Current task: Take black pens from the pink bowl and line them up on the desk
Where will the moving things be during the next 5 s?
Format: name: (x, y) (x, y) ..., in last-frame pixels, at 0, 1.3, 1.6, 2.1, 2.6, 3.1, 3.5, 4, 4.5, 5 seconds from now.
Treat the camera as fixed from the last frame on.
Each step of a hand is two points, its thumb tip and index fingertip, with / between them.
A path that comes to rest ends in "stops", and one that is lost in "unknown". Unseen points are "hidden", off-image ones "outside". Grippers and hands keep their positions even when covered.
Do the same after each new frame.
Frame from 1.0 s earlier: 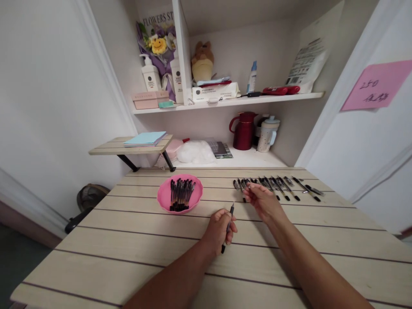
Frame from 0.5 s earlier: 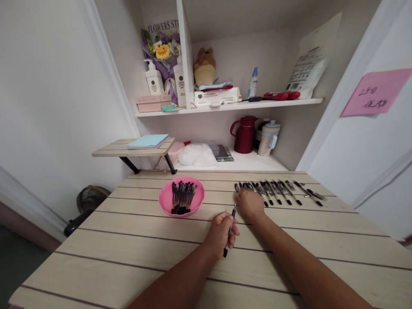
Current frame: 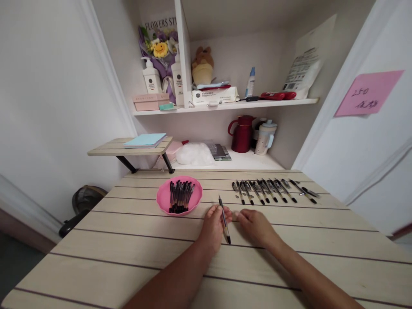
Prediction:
black pen: (225, 220) (234, 189) stops
black pen: hidden hidden hidden hidden hidden (230, 232) (228, 234) (234, 236) (229, 233) (223, 223)
clear pen cap with black clip: hidden hidden hidden hidden hidden (235, 215) (235, 215) (245, 213) (249, 187) (224, 181)
left hand: (222, 207)/(224, 209) (219, 206)/(220, 203) (220, 205)/(218, 200) (177, 196)/(176, 196) (173, 192)/(174, 192) (238, 229)/(232, 224) (235, 227)/(232, 227) (241, 229)/(243, 234) (234, 223)/(238, 222) (225, 213)/(229, 213)
right hand: (237, 215)/(241, 225) (235, 198)/(235, 199) (227, 220)/(228, 223) (220, 231)/(220, 232) (220, 231)/(221, 234) (238, 207)/(237, 214) unknown

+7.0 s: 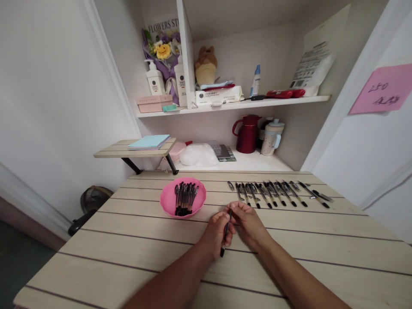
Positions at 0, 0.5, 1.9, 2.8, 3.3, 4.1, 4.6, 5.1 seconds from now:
pink bowl: (183, 198) (183, 198) (183, 198) (183, 198) (183, 198) (177, 200) (157, 219) (156, 216)
black pen: (226, 233) (227, 233) (223, 212) (232, 191) stops
left hand: (230, 215)/(234, 222) (230, 216)/(235, 223) (214, 204)/(222, 204) (215, 205)/(222, 206) (220, 209)/(221, 206) (170, 222)/(169, 220) (163, 227)/(157, 230) (195, 219)/(194, 217)
right hand: (232, 205)/(229, 211) (238, 201)/(235, 203) (229, 224)/(229, 228) (233, 201)/(233, 200) (233, 214)/(233, 217) (225, 237)/(225, 238) (225, 237)/(225, 238) (227, 224)/(226, 233)

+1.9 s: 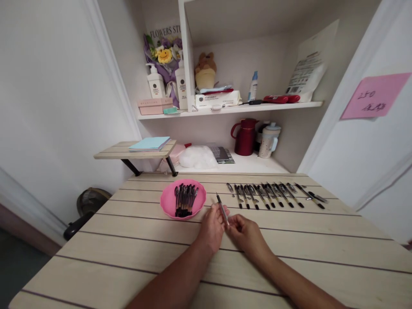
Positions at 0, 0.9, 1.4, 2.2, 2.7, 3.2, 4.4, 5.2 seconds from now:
pink bowl: (183, 199) (183, 199) (183, 199) (178, 201) (158, 220) stops
black pen: (223, 213) (231, 193) stops
black pen: hidden hidden hidden hidden hidden (196, 211) (238, 249) (236, 245)
clear pen cap with black clip: hidden hidden hidden hidden hidden (206, 202) (242, 224) (241, 214)
left hand: (214, 205)/(222, 205) (216, 206)/(222, 207) (220, 210)/(221, 207) (171, 223)/(170, 221) (164, 228)/(158, 231) (197, 220)/(195, 218) (242, 232)/(244, 238) (238, 231)/(242, 237)
right hand: (229, 225)/(230, 228) (232, 202)/(233, 201) (233, 215)/(232, 218) (226, 237)/(225, 238) (225, 238)/(225, 239) (228, 225)/(226, 234) (244, 211)/(238, 214) (237, 219)/(233, 215)

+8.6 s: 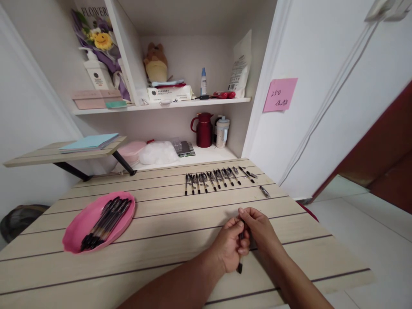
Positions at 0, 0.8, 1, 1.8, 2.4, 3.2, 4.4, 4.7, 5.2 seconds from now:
black pen: (241, 243) (241, 242) (240, 242) (242, 242) (243, 242) (256, 207) (268, 202) stops
left hand: (245, 222)/(242, 225) (245, 222)/(242, 223) (244, 221)/(241, 224) (244, 224)/(243, 228) (245, 225)/(245, 225) (230, 213)/(237, 213) (239, 219)/(243, 217) (238, 219)/(243, 226) (109, 204)/(106, 198)
right hand: (241, 208)/(240, 219) (241, 209)/(238, 215) (240, 208)/(238, 215) (270, 203)/(276, 210) (272, 204)/(276, 206) (262, 224)/(261, 230) (271, 209)/(276, 213) (248, 225)/(251, 234) (222, 239)/(224, 244)

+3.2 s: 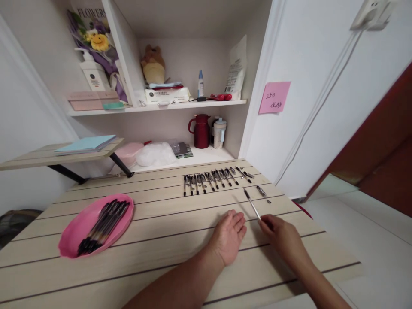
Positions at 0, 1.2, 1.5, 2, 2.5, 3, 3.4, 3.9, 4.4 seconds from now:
black pen: (254, 207) (265, 201) (261, 201) stops
black pen: hidden hidden hidden hidden hidden (193, 232) (209, 230) (218, 237) (214, 238)
clear pen cap with black clip: hidden hidden hidden hidden hidden (196, 211) (209, 208) (224, 199) (235, 186)
left hand: (229, 213)/(236, 212) (237, 219)/(242, 217) (237, 219)/(242, 225) (107, 206)/(103, 201) (102, 219)/(99, 224) (197, 222)/(195, 226) (214, 215)/(215, 224) (220, 227)/(227, 239) (216, 223)/(225, 233)
right hand: (260, 223)/(259, 229) (268, 208)/(273, 212) (246, 224)/(249, 233) (222, 239)/(223, 244) (220, 241)/(224, 247) (203, 208)/(204, 218) (207, 204)/(212, 213) (226, 192)/(225, 197) (234, 191)/(236, 191)

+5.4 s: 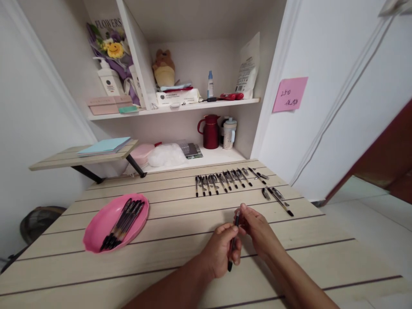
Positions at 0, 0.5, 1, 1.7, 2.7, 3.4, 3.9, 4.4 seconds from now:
black pen: (234, 241) (232, 243) (232, 244) (232, 243) (233, 243) (246, 212) (265, 202) (269, 203)
left hand: (237, 227)/(242, 233) (233, 223)/(237, 231) (234, 223)/(238, 231) (234, 223)/(238, 231) (235, 225)/(240, 233) (221, 214)/(230, 212) (225, 217)/(234, 218) (226, 218)/(235, 219)
right hand: (240, 207)/(237, 219) (238, 209)/(232, 214) (237, 212)/(234, 218) (239, 211)/(236, 217) (272, 206)/(277, 211) (252, 224)/(249, 227) (268, 209)/(270, 211) (274, 211)/(277, 214)

